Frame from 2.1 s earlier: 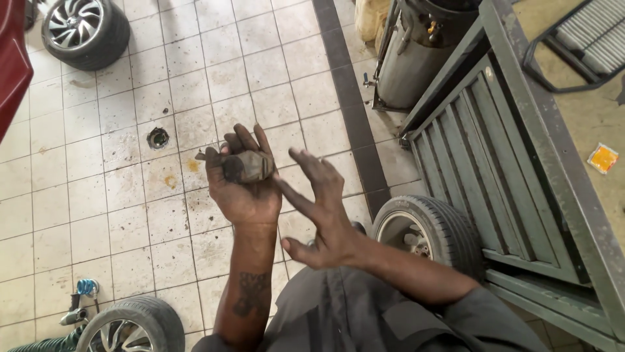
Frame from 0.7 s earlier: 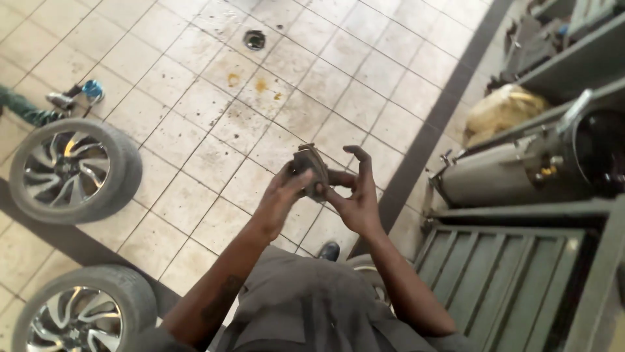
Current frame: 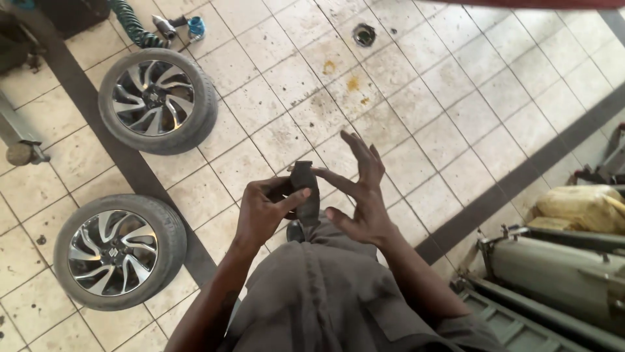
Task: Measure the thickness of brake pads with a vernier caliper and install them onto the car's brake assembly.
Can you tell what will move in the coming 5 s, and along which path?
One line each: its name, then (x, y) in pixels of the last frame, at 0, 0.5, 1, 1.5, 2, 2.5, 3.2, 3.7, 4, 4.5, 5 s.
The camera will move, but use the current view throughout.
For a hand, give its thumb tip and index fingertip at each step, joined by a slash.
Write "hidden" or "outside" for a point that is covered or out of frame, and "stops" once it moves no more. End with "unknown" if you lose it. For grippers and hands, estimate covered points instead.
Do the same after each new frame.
dark brake pad: (305, 192) (282, 128) (253, 90) (208, 67) (171, 60) (166, 53) (179, 3) (195, 4) (211, 4) outside outside
left hand: (308, 190)/(305, 182) (279, 125)/(279, 122) (246, 83)/(250, 86) (200, 58)/(207, 64) (162, 51)/(172, 60) (160, 47)/(169, 57) (178, 20)/(172, 4) (191, 2)/(195, 2) (202, 3)/outside outside outside
right hand: (324, 209)/(317, 169) (297, 138)/(280, 106) (277, 79)/(260, 69) (225, 91)/(213, 75) (188, 90)/(175, 72) (171, 42)/(164, 22) (179, 21)/outside (203, 18)/outside (217, 17)/outside outside outside

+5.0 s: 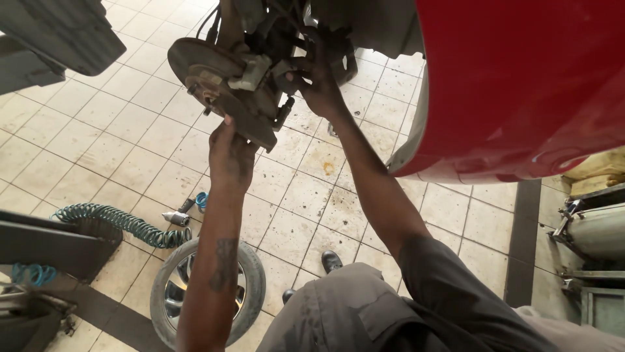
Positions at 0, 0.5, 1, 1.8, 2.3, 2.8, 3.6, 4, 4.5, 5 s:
dark brake pad: (244, 121) (244, 118) (244, 116) (247, 116) (247, 114) (248, 106) (248, 105) (248, 104) (252, 145) (259, 133)
left hand: (227, 120)/(242, 109) (222, 117)/(238, 104) (224, 116)/(240, 103) (227, 116)/(240, 104) (227, 115)/(241, 101) (224, 108)/(239, 92) (223, 106)/(232, 87) (227, 102)/(240, 86) (252, 137)/(246, 123) (258, 140)/(250, 133)
right hand: (288, 76)/(307, 28) (281, 83)/(296, 30) (282, 83)/(295, 30) (282, 82)/(294, 30) (282, 83)/(291, 35) (274, 76)/(275, 51) (274, 87)/(272, 63) (265, 104)/(287, 60) (288, 139)/(328, 88) (281, 145)/(322, 93)

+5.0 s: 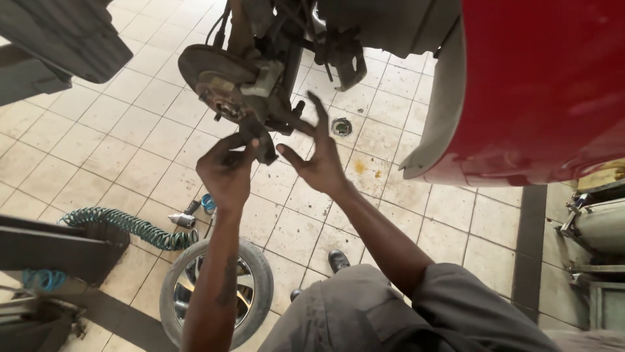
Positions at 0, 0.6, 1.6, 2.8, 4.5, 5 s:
dark brake pad: (258, 139) (259, 115) (261, 118) hidden hidden hidden
left hand: (257, 147)/(249, 139) (268, 121)/(260, 117) (278, 125)/(253, 119) outside (545, 266)/(528, 271) unknown
right hand: (279, 149)/(317, 96) (303, 135)/(348, 88) (279, 133)/(327, 76) outside outside outside

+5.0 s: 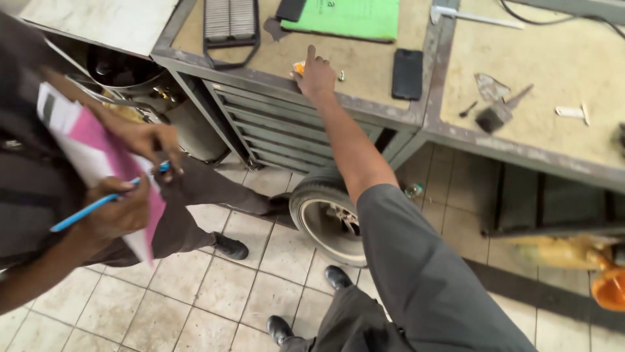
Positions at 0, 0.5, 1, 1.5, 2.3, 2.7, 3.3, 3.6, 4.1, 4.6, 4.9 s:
small orange grease packet: (300, 68) (283, 149) (353, 291) (402, 262) (429, 224) (422, 198) (427, 173) (405, 152) (357, 80) (378, 78) (378, 78)
metal brake caliper slide pin: (468, 110) (468, 110) (468, 110) (468, 110) (468, 110) (468, 110) (468, 110) (468, 110) (459, 87) (407, 179) (362, 313)
right hand: (293, 72)/(310, 47) (285, 157)/(294, 122) (362, 298)/(357, 251) (413, 271)/(404, 235) (433, 226)/(417, 211) (422, 198)/(409, 188) (421, 175)/(413, 166) (468, 135)/(475, 113) (463, 82)/(477, 53) (434, 167)/(434, 124) (382, 308)/(351, 256)

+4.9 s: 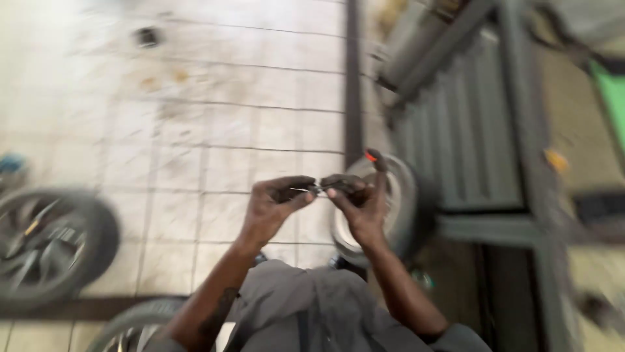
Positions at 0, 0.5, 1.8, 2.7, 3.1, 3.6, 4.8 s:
metal brake caliper slide pin: (314, 189) (85, 239) outside outside outside outside outside
left hand: (313, 197)/(314, 184) (66, 264)/(61, 257) outside outside outside outside outside
right hand: (332, 192)/(371, 153) (94, 250)/(91, 180) outside outside outside outside outside

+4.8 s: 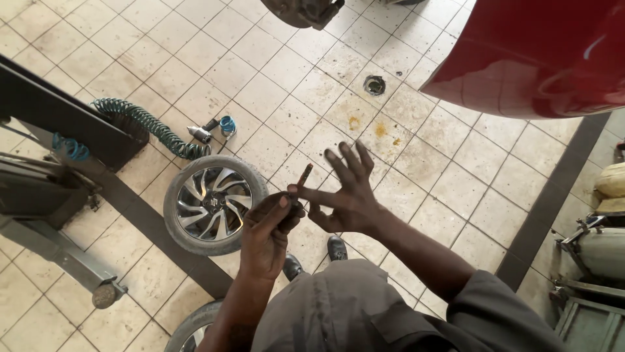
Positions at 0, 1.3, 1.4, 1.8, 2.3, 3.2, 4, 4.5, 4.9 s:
metal brake caliper slide pin: (302, 180) (335, 174) (334, 165) (349, 61) outside (363, 3) (366, 8) (361, 18) (357, 26)
left hand: (281, 202)/(288, 196) (325, 182)/(328, 172) (326, 175)/(327, 168) (318, 94)/(324, 85) (311, 82)/(316, 82) (320, 59)/(330, 53) (335, 44)/(349, 21) (340, 45)/(353, 15) (340, 45)/(357, 20)
right hand: (312, 193)/(297, 176) (337, 184)/(356, 141) (338, 173)/(358, 134) (351, 75)/(373, 47) (384, 3)/outside (368, 13)/outside (375, 15)/(387, 3) (367, 32)/(390, 25) (364, 27)/(381, 35)

